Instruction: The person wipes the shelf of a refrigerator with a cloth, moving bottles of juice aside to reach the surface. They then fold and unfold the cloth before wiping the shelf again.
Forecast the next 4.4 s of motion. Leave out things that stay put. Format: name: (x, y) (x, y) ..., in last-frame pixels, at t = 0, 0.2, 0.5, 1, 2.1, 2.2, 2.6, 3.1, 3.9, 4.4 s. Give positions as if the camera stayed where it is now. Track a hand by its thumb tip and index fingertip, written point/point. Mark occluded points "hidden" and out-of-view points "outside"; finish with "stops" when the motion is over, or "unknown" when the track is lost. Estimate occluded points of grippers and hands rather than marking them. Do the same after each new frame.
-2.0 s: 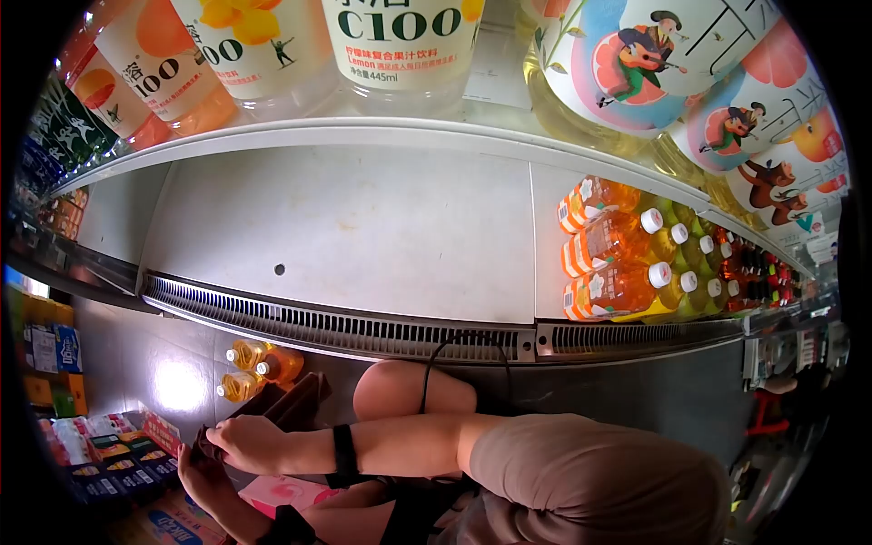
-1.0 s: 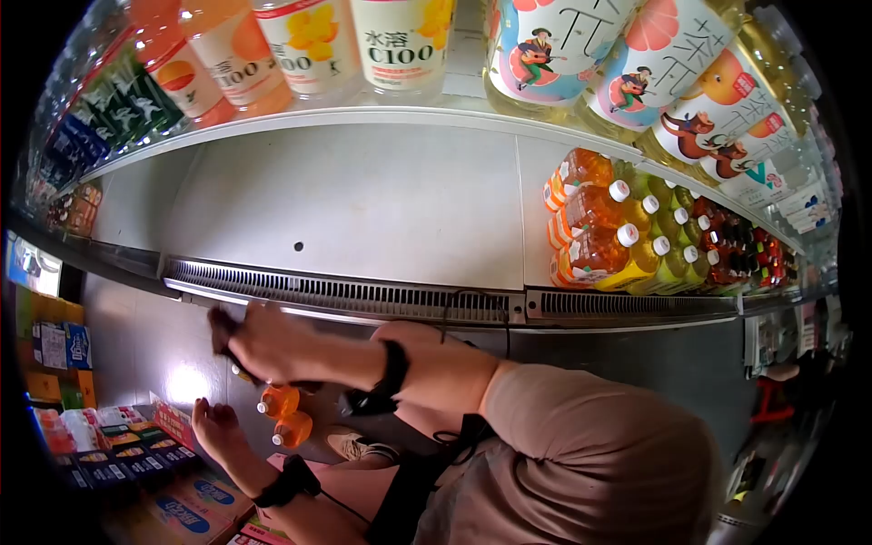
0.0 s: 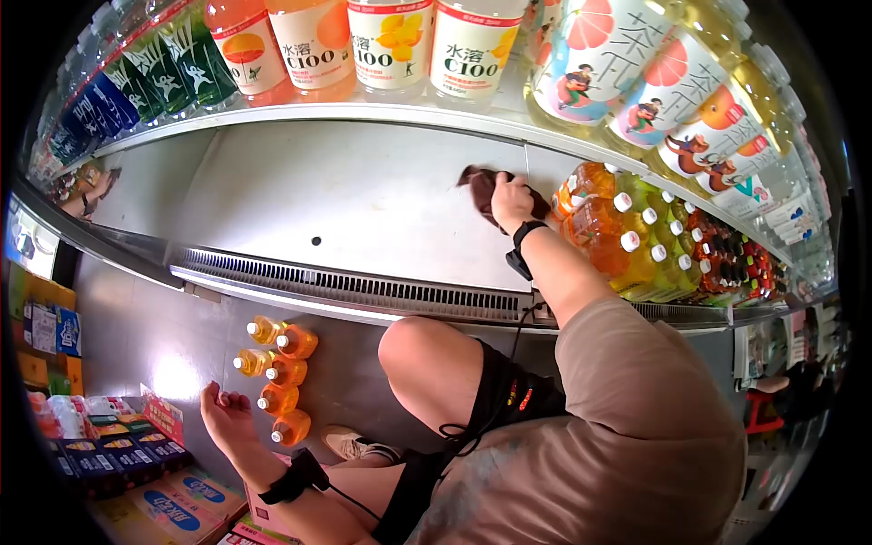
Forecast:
dark brown cloth: (488, 193) (489, 171) (430, 150) (436, 154) (503, 162) (480, 137) (373, 132) (233, 204) (309, 209) (352, 109)
left hand: (209, 382)/(213, 391) (210, 373)/(215, 385) (214, 368)/(220, 383) (212, 367)/(218, 375) (221, 354)/(224, 357) (220, 354)/(224, 357) (222, 358)/(226, 362) (201, 428)/(205, 430) (205, 407)/(209, 413) (214, 388)/(218, 394)
right hand: (497, 185)/(500, 181) (501, 158)/(506, 160) (432, 125)/(432, 128) (431, 161)/(426, 153) (509, 135)/(515, 133) (504, 125)/(510, 123) (376, 103)/(375, 96) (250, 213)/(243, 211) (314, 204)/(299, 203) (358, 93)/(351, 84)

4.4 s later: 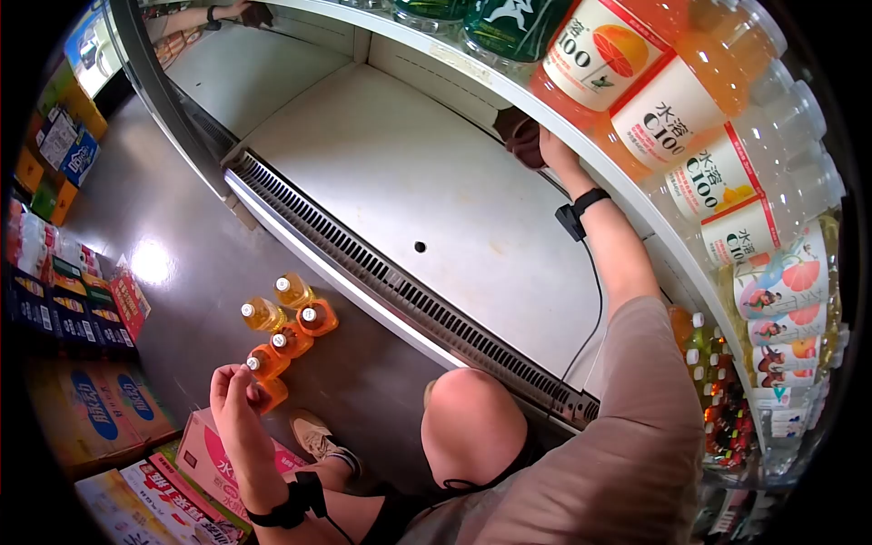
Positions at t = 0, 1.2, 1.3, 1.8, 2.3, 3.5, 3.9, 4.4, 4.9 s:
dark brown cloth: (520, 136) (409, 174) (417, 149) (470, 184) (523, 159) (589, 297) (548, 340) (549, 311) (570, 286)
left hand: (241, 367)/(243, 375) (263, 355)/(265, 364) (260, 357)/(262, 366) (270, 356)/(273, 366) (270, 353)/(273, 363) (303, 347)/(302, 362) (294, 346)/(293, 360) (259, 364)/(262, 373) (295, 342)/(297, 354)
right hand: (537, 125)/(535, 112) (422, 186)/(412, 176) (439, 164)/(430, 156) (485, 210)/(470, 194) (531, 156)/(527, 140) (571, 280)/(588, 275) (546, 356)/(556, 338) (528, 331)/(539, 316) (570, 273)/(573, 271)

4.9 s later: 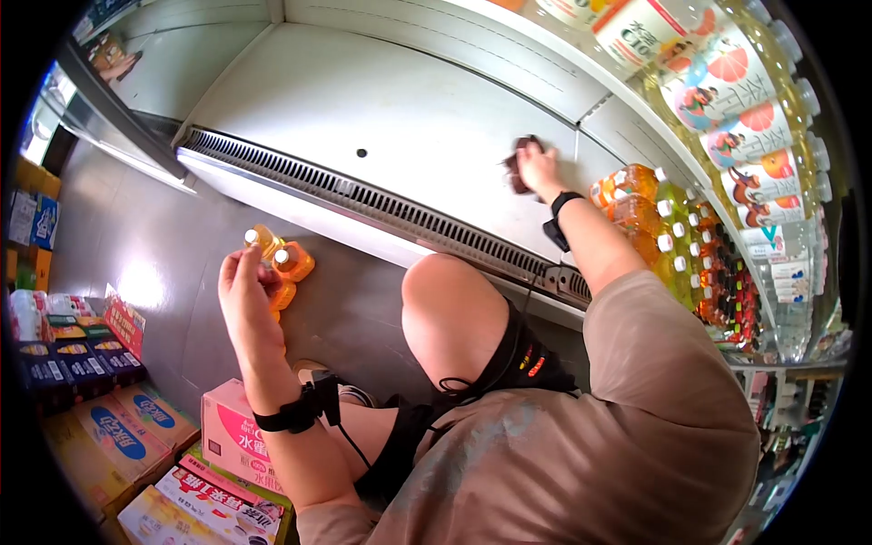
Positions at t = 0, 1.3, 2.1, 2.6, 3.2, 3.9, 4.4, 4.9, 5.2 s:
dark brown cloth: (520, 163) (366, 57) (548, 140) (398, 72) (317, 40) (239, 87) (307, 35) (226, 97) (212, 111)
left hand: (251, 246)/(255, 258) (242, 266)/(243, 275) (238, 268)/(241, 278) (233, 293)/(233, 298) (180, 335)/(180, 334) (171, 332)/(172, 334) (175, 333)/(178, 337) (178, 320)/(177, 324) (186, 305)/(184, 311)
right hand: (517, 151)/(521, 149) (358, 63)/(374, 60) (549, 123)/(558, 127) (395, 65)/(400, 72) (311, 35)/(316, 34) (236, 92)/(238, 86) (292, 25)/(301, 17) (215, 96)/(221, 91) (208, 108)/(208, 105)

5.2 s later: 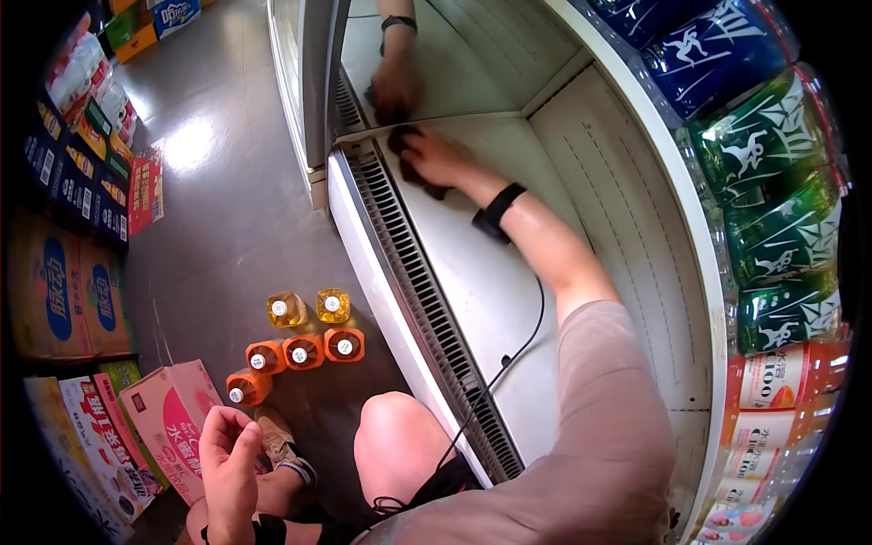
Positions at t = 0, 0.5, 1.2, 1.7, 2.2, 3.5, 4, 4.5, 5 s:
dark brown cloth: (411, 155) (518, 143) (415, 193) (419, 186) (442, 170) (452, 154) (510, 144) (521, 145) (566, 240)
left hand: (253, 424)/(246, 427) (230, 431)/(225, 432) (246, 434)/(240, 437) (242, 436)/(238, 440) (231, 436)/(229, 440) (239, 441)/(234, 442) (244, 425)/(242, 426) (247, 418)/(245, 418) (239, 436)/(239, 436)
right hand: (411, 149)/(411, 142) (515, 123)/(519, 123) (411, 199)/(404, 186) (416, 191)/(418, 179) (437, 172)/(441, 162) (443, 140)/(446, 132) (506, 122)/(516, 119) (522, 126)/(529, 126) (563, 217)/(575, 211)

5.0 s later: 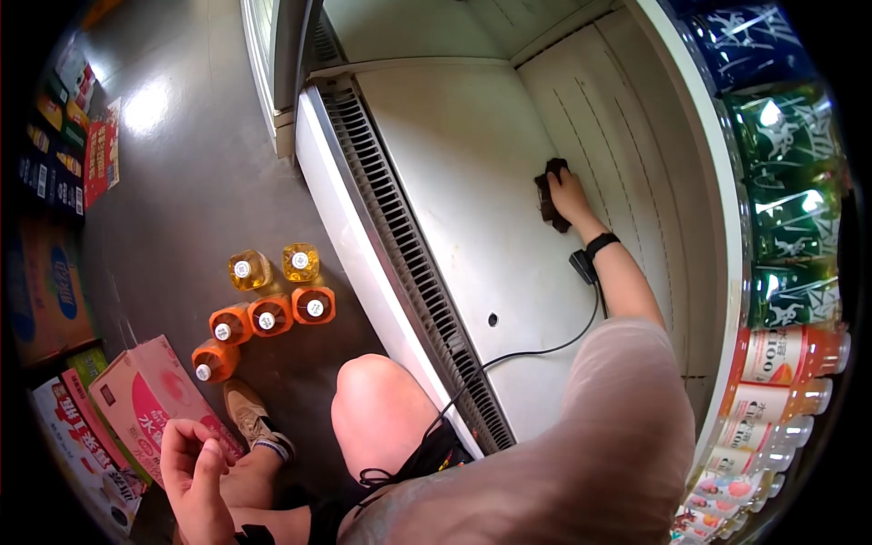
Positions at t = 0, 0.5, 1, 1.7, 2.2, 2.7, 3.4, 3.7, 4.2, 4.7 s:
dark brown cloth: (550, 195) (497, 131) (519, 134) (479, 95) (504, 93) (492, 96) (501, 91) (450, 109) (504, 210) (508, 322)
left hand: (213, 442)/(213, 442) (210, 453)/(210, 452) (206, 449)/(207, 448) (230, 428)/(230, 428) (215, 441)/(211, 441) (222, 412)/(222, 417) (228, 430)/(227, 432) (260, 442)/(252, 443) (263, 461)/(258, 463) (336, 520)/(336, 522)
right hand: (549, 172)/(560, 166) (490, 127)/(493, 129) (517, 117)/(520, 122) (473, 93)/(478, 92) (505, 74)/(511, 78) (486, 74)/(492, 76) (497, 72)/(503, 70) (444, 103)/(442, 88) (501, 205)/(513, 198) (505, 325)/(511, 304)

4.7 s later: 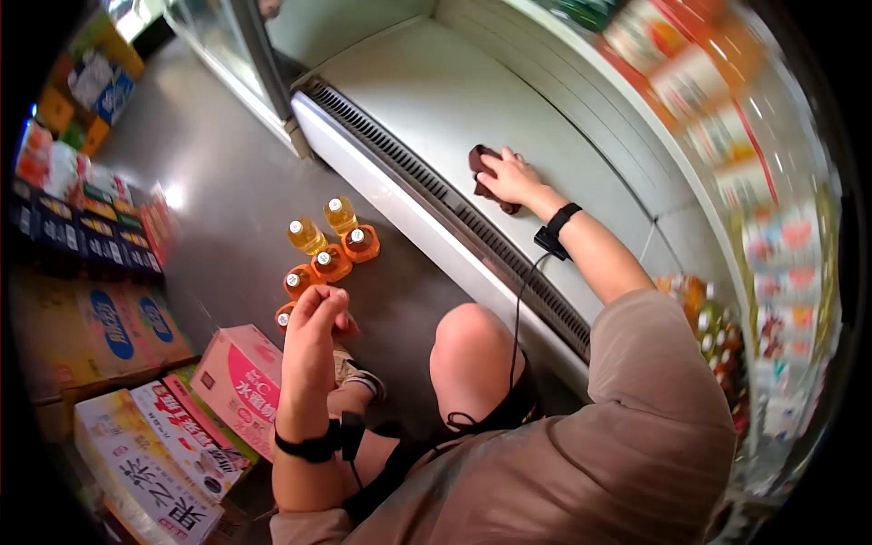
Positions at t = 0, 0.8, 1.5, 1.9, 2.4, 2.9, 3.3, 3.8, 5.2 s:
dark brown cloth: (488, 174) (608, 284) (585, 322) (403, 326) (357, 329) (355, 317) (365, 312) (369, 325) (374, 318)
left hand: (337, 293)/(339, 300) (397, 321)/(396, 329) (487, 318)/(473, 262) (360, 326)/(359, 311) (301, 317)/(298, 306) (293, 310)/(290, 301) (309, 319)/(300, 307) (306, 314)/(297, 306) (316, 322)/(305, 310)
right hand: (484, 175)/(485, 162) (633, 275)/(628, 256) (592, 336)/(571, 288) (444, 315)/(436, 287) (402, 276)/(395, 269) (401, 256)/(390, 245) (404, 250)/(393, 241) (405, 249)/(396, 235) (405, 280)/(402, 261)

